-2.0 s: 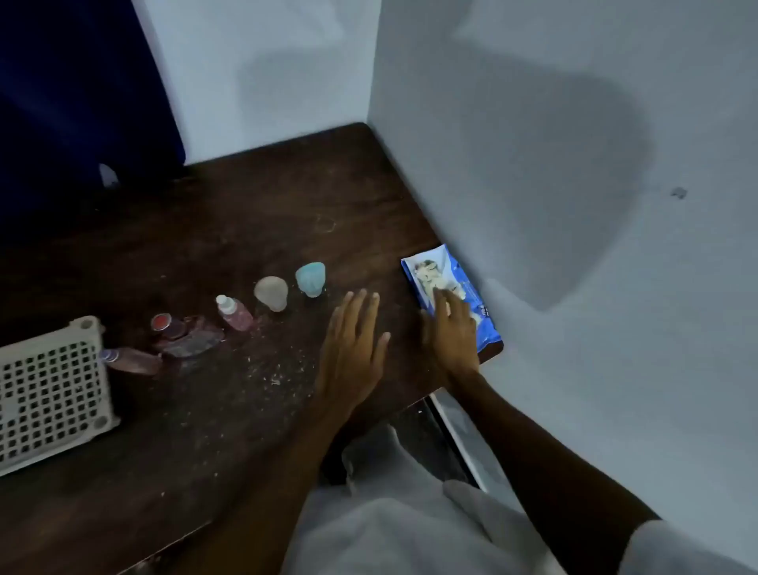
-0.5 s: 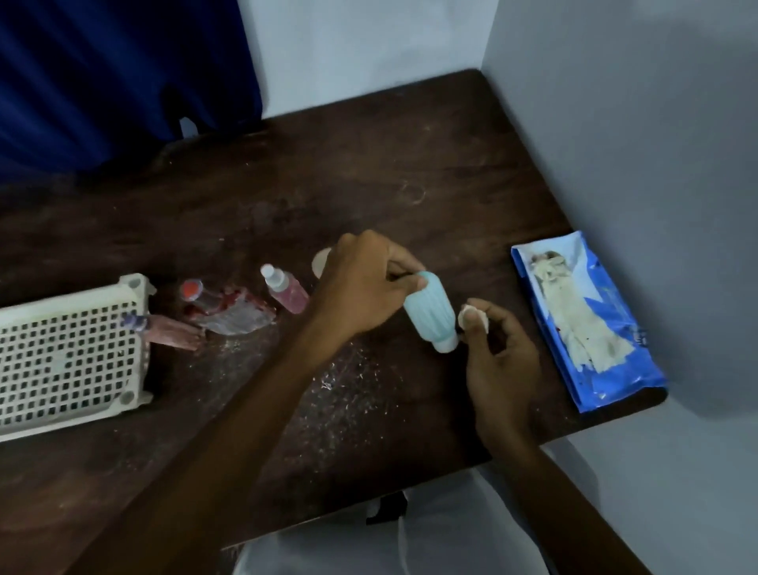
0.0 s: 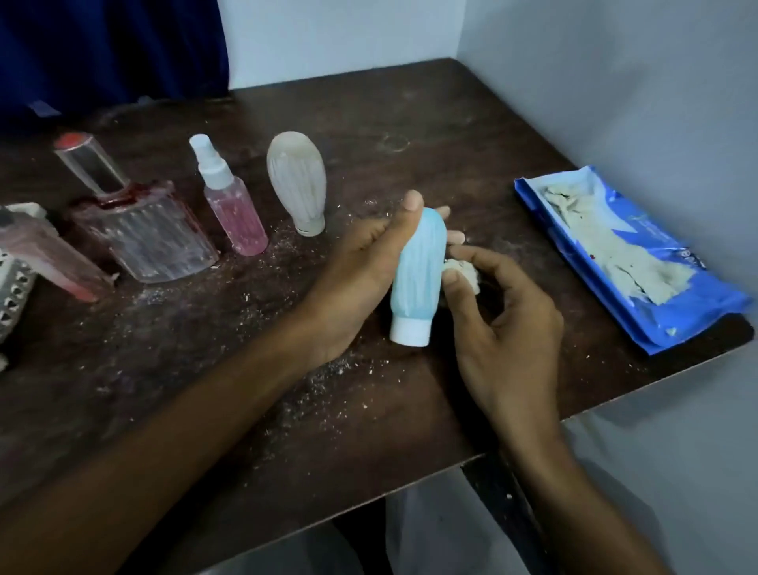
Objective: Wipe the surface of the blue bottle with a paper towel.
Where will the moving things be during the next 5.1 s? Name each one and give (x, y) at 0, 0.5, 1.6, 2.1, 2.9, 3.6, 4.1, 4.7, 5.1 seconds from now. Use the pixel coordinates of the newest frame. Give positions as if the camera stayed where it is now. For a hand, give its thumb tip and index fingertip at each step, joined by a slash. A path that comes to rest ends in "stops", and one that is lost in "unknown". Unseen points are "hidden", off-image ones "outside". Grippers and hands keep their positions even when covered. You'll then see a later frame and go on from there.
light blue bottle with white cap: (418, 276) (368, 280) (353, 289) (363, 286) (362, 291) (356, 286) (344, 293) (341, 290) (349, 290)
small crumpled white paper towel: (462, 275) (444, 236) (372, 217) (379, 212) (365, 230) (383, 215) (366, 239) (343, 246) (353, 246)
left hand: (412, 200)/(449, 230) (346, 209)/(401, 212) (352, 216)/(393, 231) (361, 227)/(395, 234) (354, 223)/(394, 220) (342, 201)/(377, 229) (332, 214)/(372, 243) (331, 215)/(369, 231) (336, 217)/(382, 224)
right hand: (455, 268)/(451, 249) (435, 238)/(443, 204) (373, 212)/(369, 184) (377, 211)/(378, 168) (366, 236)/(359, 205) (387, 212)/(383, 189) (370, 247)/(359, 221) (355, 260)/(339, 230) (365, 259)/(343, 224)

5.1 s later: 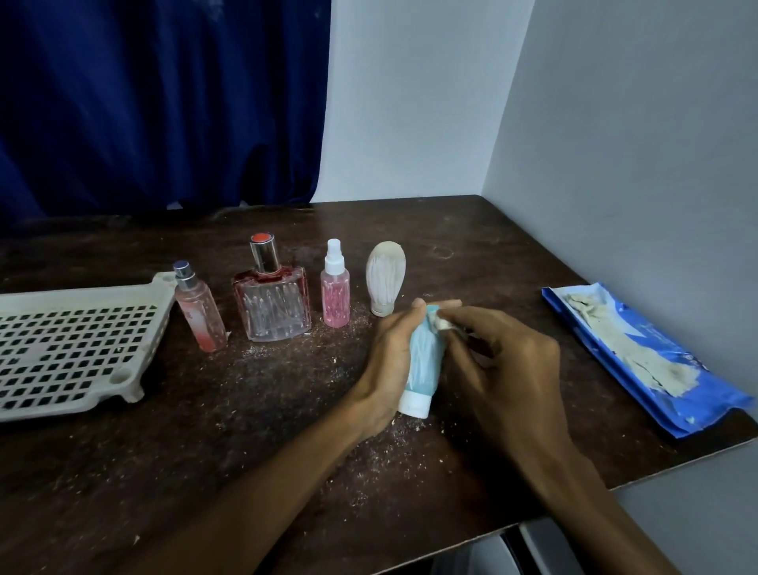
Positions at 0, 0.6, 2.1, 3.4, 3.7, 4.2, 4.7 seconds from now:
light blue bottle with white cap: (423, 360) (423, 361) (429, 356) (431, 353) (426, 351) (430, 352) (437, 354)
small crumpled white paper towel: (443, 324) (437, 324) (455, 318) (450, 329) (446, 340) (455, 332) (464, 324)
left hand: (420, 302)/(451, 311) (426, 306)/(455, 304) (429, 304)/(456, 293) (420, 297)/(455, 301) (413, 296)/(450, 301) (419, 297)/(455, 298) (430, 300)/(463, 302)
right hand: (449, 334)/(438, 307) (446, 337)/(439, 308) (462, 320)/(453, 308) (458, 341)/(455, 321) (453, 352)/(450, 334) (462, 343)/(461, 324) (472, 335)/(469, 316)

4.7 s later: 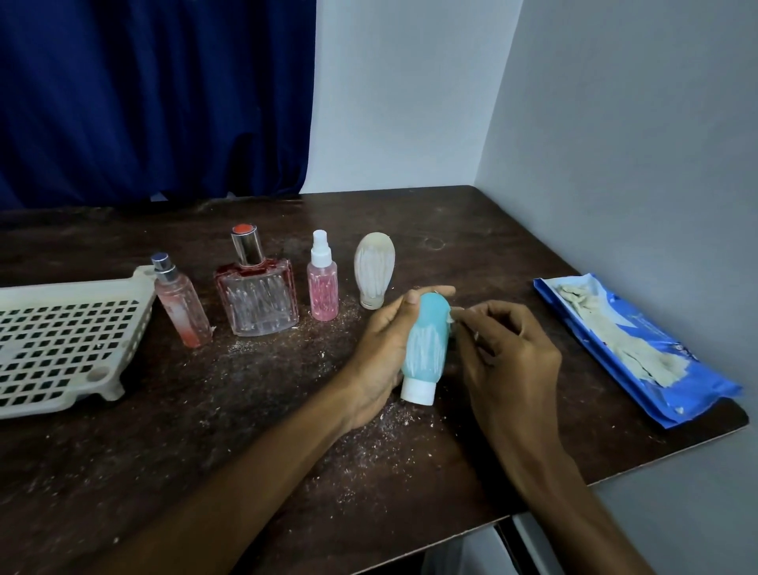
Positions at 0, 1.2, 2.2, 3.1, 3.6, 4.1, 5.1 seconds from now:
small crumpled white paper towel: (454, 317) (426, 328) hidden (442, 327) (438, 326) (443, 339) (439, 332)
left hand: (419, 292)/(453, 294) (420, 292)/(443, 280) (426, 298)/(441, 281) (420, 298)/(448, 290) stops
right hand: (461, 328)/(458, 308) (435, 340)/(430, 324) (429, 334)/(423, 323) (452, 331)/(443, 320) (446, 335)/(439, 317) (449, 356)/(447, 332) (450, 346)/(443, 326)

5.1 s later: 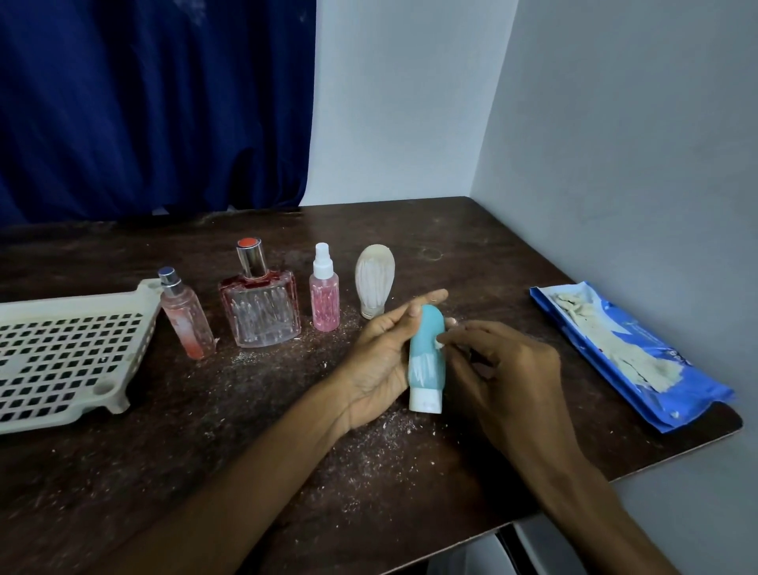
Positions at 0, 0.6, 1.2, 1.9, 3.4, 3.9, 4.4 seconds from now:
light blue bottle with white cap: (426, 358) (425, 357) (422, 349) (425, 340) (420, 356) (416, 362) (402, 347)
small crumpled white paper towel: (439, 341) (427, 358) (421, 348) hidden (427, 337) (420, 340) (407, 386)
left hand: (421, 307)/(446, 297) (420, 307)/(446, 294) (414, 302)/(439, 285) (419, 305)/(436, 287) (406, 305)/(432, 293) (404, 310)/(431, 305) (391, 301)/(410, 297)
right hand: (451, 354)/(443, 335) (440, 370)/(436, 349) (435, 362)/(430, 339) (427, 377)/(420, 360) (443, 336)/(435, 320) (435, 341)/(430, 320) (426, 392)/(420, 369)

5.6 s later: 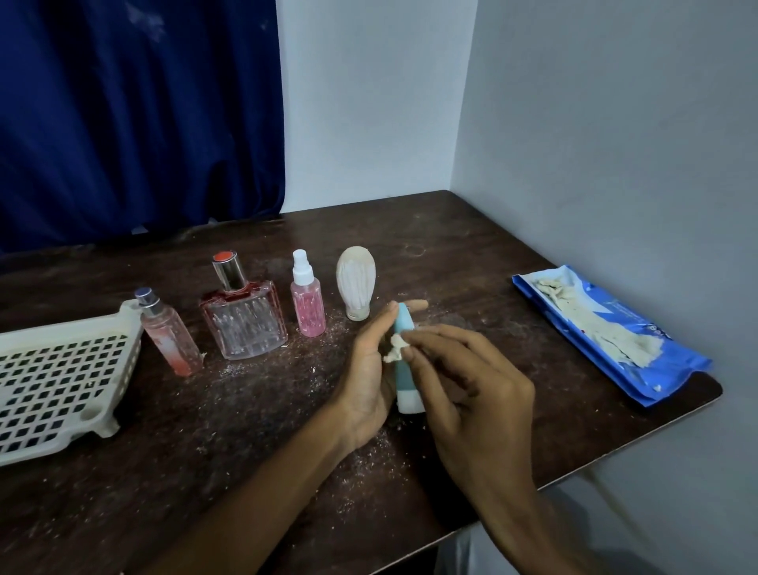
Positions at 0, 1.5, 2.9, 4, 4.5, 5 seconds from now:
light blue bottle with white cap: (405, 360) (395, 353) (395, 350) (397, 320) (401, 344) (397, 329)
small crumpled white paper towel: (396, 347) (446, 314) (392, 322) (389, 344) (397, 328) (387, 364)
left hand: (400, 303)/(431, 305) (375, 284)/(426, 301) (366, 286)/(417, 304) (387, 291)/(419, 285) (390, 292)/(422, 285) (380, 289)/(409, 281)
right hand: (416, 352)/(414, 329) (448, 312)/(443, 297) (411, 332)/(402, 310) (404, 345)/(403, 326) (412, 327)/(411, 308) (397, 362)/(395, 348)

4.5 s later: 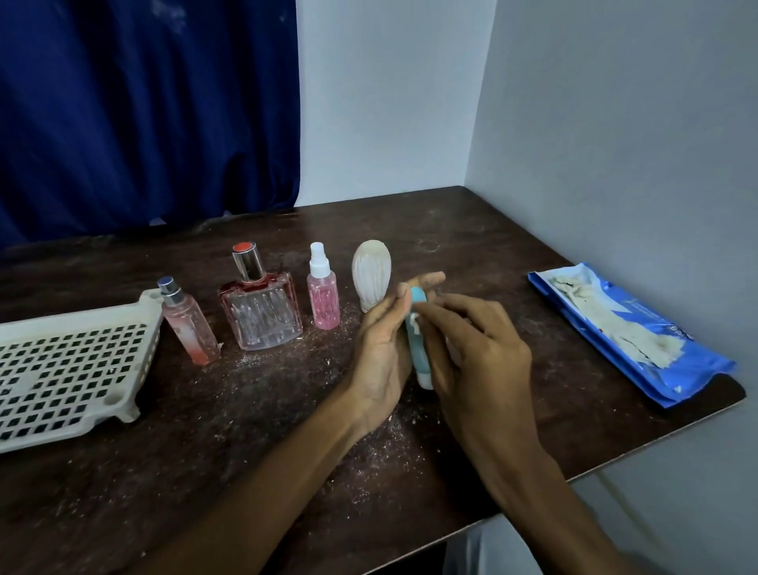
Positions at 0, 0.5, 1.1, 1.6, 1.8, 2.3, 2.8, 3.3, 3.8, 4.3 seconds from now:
light blue bottle with white cap: (417, 338) (412, 324) (411, 331) (411, 333) (410, 332) (410, 331) (411, 328) (414, 330) (409, 326) (412, 318)
small crumpled white paper towel: (415, 321) (403, 357) (426, 365) (428, 351) (424, 362) (418, 355) (412, 369) (415, 353) (408, 333) (402, 342)
left hand: (407, 286)/(439, 280) (397, 283)/(426, 276) (392, 279)/(424, 274) (387, 278)/(423, 274) (387, 279)/(423, 273) (385, 279)/(424, 274) (392, 284)/(424, 278) (400, 283)/(426, 273) (401, 280)/(426, 271) (395, 284)/(424, 271)
right hand: (430, 321)/(428, 302) (414, 356)/(411, 342) (439, 372)/(438, 352) (441, 357)/(434, 341) (441, 370)/(434, 350) (430, 361)/(429, 345) (428, 366)/(419, 347) (433, 356)/(430, 339) (423, 338)/(418, 326) (419, 347)/(412, 337)

